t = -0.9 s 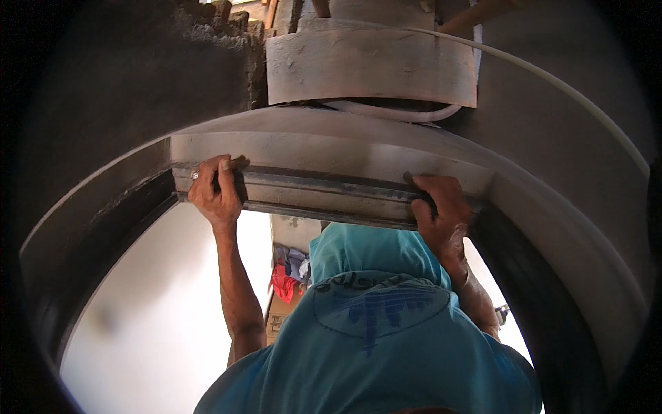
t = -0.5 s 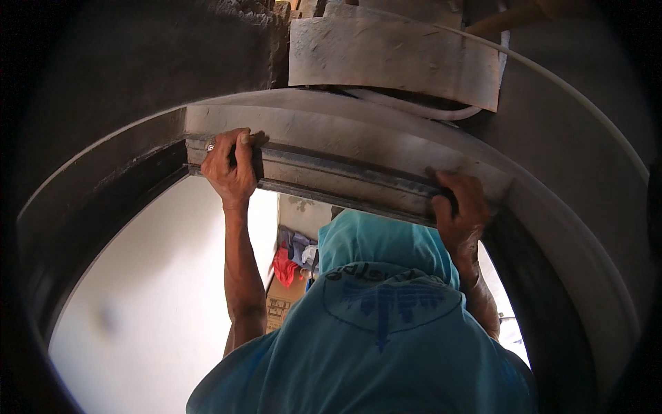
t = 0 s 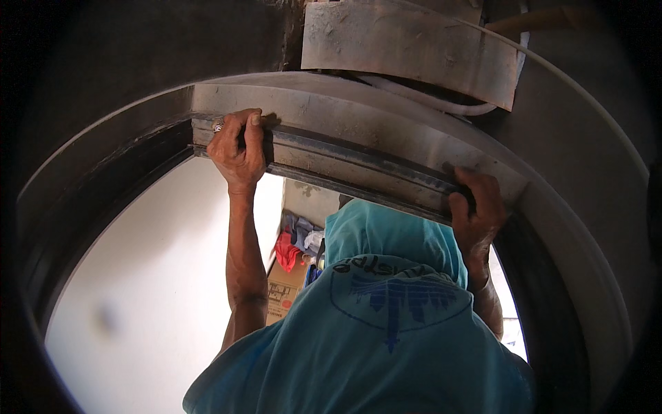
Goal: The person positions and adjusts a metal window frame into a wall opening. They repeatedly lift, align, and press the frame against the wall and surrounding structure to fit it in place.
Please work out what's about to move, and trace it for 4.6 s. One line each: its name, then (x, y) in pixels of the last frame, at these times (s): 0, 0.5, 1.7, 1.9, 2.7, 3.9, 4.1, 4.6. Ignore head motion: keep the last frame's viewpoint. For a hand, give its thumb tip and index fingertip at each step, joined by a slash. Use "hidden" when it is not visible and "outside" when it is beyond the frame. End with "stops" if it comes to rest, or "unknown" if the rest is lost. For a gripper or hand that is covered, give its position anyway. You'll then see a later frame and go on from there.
left hand: (255, 113)/(258, 114) (253, 114)/(256, 114) (261, 114)/(263, 116) (261, 114)/(264, 115) (267, 111)/(267, 112) stops

